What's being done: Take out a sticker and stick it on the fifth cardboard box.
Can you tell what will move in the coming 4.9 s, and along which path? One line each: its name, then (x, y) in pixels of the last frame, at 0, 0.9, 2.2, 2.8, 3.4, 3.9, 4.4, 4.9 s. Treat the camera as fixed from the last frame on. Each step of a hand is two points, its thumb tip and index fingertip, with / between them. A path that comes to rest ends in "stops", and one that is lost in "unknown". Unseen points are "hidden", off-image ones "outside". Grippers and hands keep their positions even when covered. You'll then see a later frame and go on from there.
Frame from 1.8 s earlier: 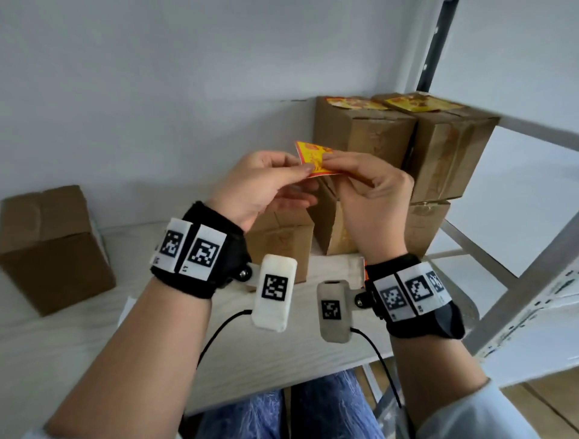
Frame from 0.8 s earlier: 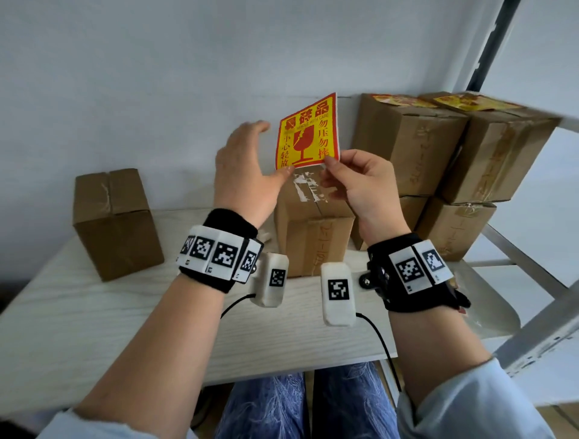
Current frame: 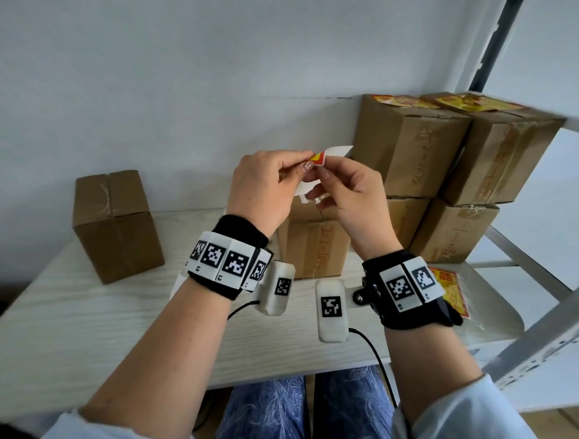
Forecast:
yellow and red fragile sticker: (318, 161) (315, 176) (281, 154) (195, 150) (193, 133) (253, 131) (310, 137) (310, 172)
white sticker backing paper: hidden hidden (308, 165) (272, 168) (239, 214) hidden hidden hidden
left hand: (309, 162)/(314, 151) (313, 157)/(320, 154) (251, 139)/(258, 151) (130, 135)/(141, 143) (153, 136)/(162, 141) (249, 145)/(248, 142) (295, 141)/(270, 127) (288, 170)/(284, 159)
right hand: (323, 170)/(310, 163) (331, 161)/(322, 161) (332, 179)/(326, 182) (314, 173)/(316, 184) (258, 177)/(254, 177) (287, 126)/(274, 150) (346, 132)/(337, 145) (335, 158)/(336, 176)

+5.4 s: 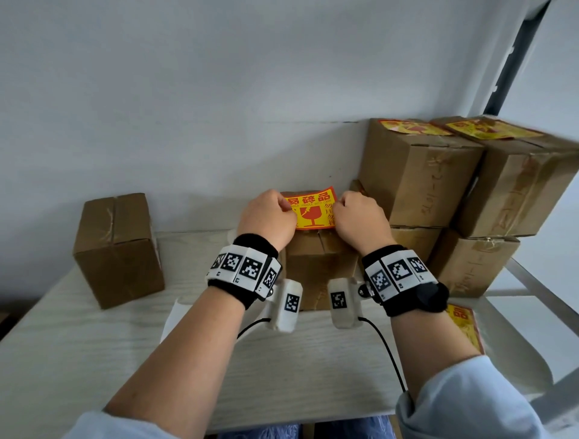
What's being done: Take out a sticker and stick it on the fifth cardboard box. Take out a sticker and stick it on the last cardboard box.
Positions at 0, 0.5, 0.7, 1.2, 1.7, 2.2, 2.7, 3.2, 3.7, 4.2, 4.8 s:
yellow and red fragile sticker: (312, 210) (314, 216) (314, 216) (313, 217) (334, 202) (341, 200) stops
cardboard box with torn label marks: (317, 253) (317, 253) (317, 253) (317, 252) (333, 236) (338, 233) (344, 227) stops
plain taped cardboard box: (118, 248) (118, 248) (118, 248) (118, 248) (118, 248) (118, 248) (118, 248) (125, 239) (171, 194) (281, 231) (288, 272)
left hand: (288, 210)/(289, 208) (302, 208)/(294, 204) (304, 209)/(294, 203) (304, 218)/(299, 211) (330, 215)/(326, 212) (338, 210)/(329, 207) (205, 184)/(181, 170) (114, 232)/(88, 226) (144, 191)/(134, 168) (266, 226)/(257, 207) (281, 265)/(267, 244)
right hand: (336, 201)/(337, 212) (332, 206)/(338, 215) (330, 205)/(340, 213) (343, 209)/(355, 221) (348, 222)/(361, 223) (359, 221)/(362, 223) (232, 197)/(251, 164) (137, 238)/(151, 255) (183, 193)/(190, 193) (307, 228)/(311, 223) (309, 271)/(310, 272)

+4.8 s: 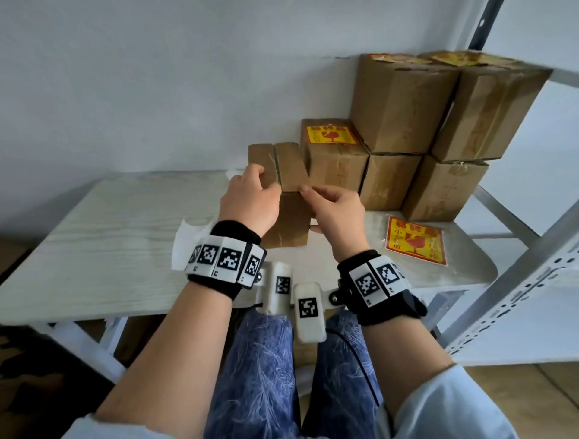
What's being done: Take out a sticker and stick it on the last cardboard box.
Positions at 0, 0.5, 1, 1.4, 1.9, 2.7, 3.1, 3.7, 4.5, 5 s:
plain taped cardboard box: (281, 192) (269, 185) (261, 184) stops
yellow and red fragile sticker: hidden hidden hidden hidden hidden hidden (399, 182) (372, 168) (340, 177) (319, 125)
clear bag of fragile stickers: (416, 241) (416, 241) (416, 241) (427, 241) (415, 226) (401, 207) (398, 199) (370, 195) (364, 206) (345, 222)
left hand: (275, 180)/(263, 166) (271, 163)/(255, 152) (409, 216)/(394, 198) (402, 239)/(403, 239) (412, 206)/(412, 214) (406, 172)/(395, 192) (404, 155)/(390, 174) (347, 178)/(357, 178) (306, 144)/(310, 159) (269, 105)/(273, 123)
right hand: (298, 182)/(300, 189) (291, 166)/(298, 170) (424, 199)/(422, 198) (425, 243)/(428, 233) (410, 232)/(404, 228) (406, 192)/(404, 197) (414, 169)/(412, 172) (381, 149)/(383, 145) (351, 204)/(356, 193) (330, 154)/(353, 130)

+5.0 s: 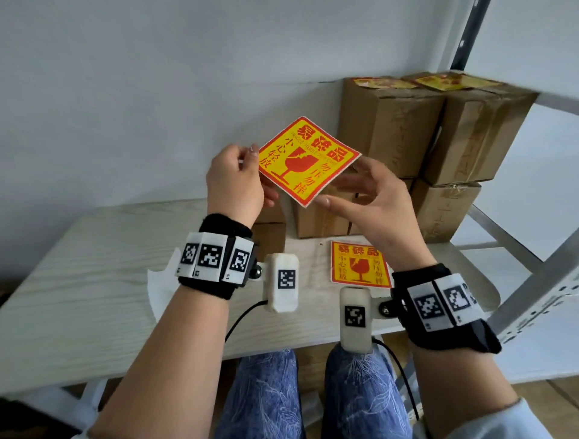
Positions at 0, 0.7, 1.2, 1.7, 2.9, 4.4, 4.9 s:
yellow and red fragile sticker: (305, 160) (274, 169) (288, 155) (282, 155) (258, 169) (174, 149) (244, 156)
left hand: (252, 141)/(256, 158) (254, 161)/(251, 152) (265, 161)/(270, 173) (264, 160)/(270, 173) (235, 162)/(246, 151) (184, 170)/(199, 170) (215, 168)/(218, 163)
right hand: (318, 194)/(341, 163) (283, 171)/(274, 177) (276, 173)/(266, 177) (277, 166)/(271, 177) (297, 171)/(288, 178) (195, 148)/(192, 169) (263, 155)/(248, 154)

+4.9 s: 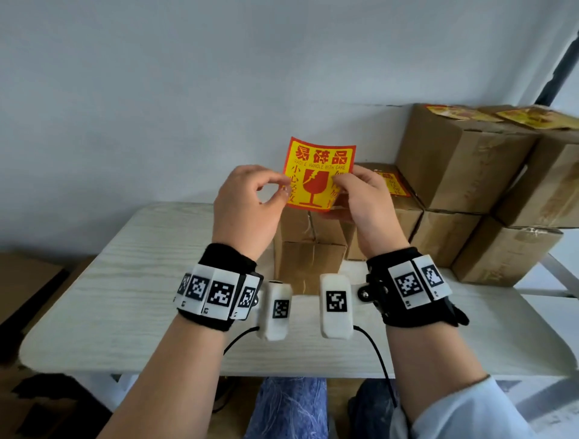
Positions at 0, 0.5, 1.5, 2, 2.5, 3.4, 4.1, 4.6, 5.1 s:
plain taped cardboard box: (309, 246) (309, 246) (309, 246) (309, 246) (308, 234) (399, 158) (405, 158) stops
yellow and red fragile sticker: (318, 175) (312, 188) (306, 211) (306, 213) (306, 204) (399, 119) (406, 121) stops
clear bag of fragile stickers: (431, 297) (431, 297) (431, 297) (431, 297) (431, 297) (431, 297) (431, 297) (431, 297) (298, 239)
left hand: (288, 184)/(291, 179) (291, 194)/(294, 186) (294, 201)/(287, 193) (301, 204)/(284, 198) (293, 202)/(287, 208) (409, 137)/(381, 126) (375, 237)/(349, 222) (279, 297)/(262, 290) (265, 249)/(253, 246)
right hand: (335, 175)/(322, 173) (331, 182)/(335, 191) (333, 201)/(331, 194) (332, 204)/(326, 201) (339, 206)/(333, 213) (441, 134)/(438, 123) (409, 238)/(415, 234) (280, 317)/(295, 296) (268, 267)/(270, 254)

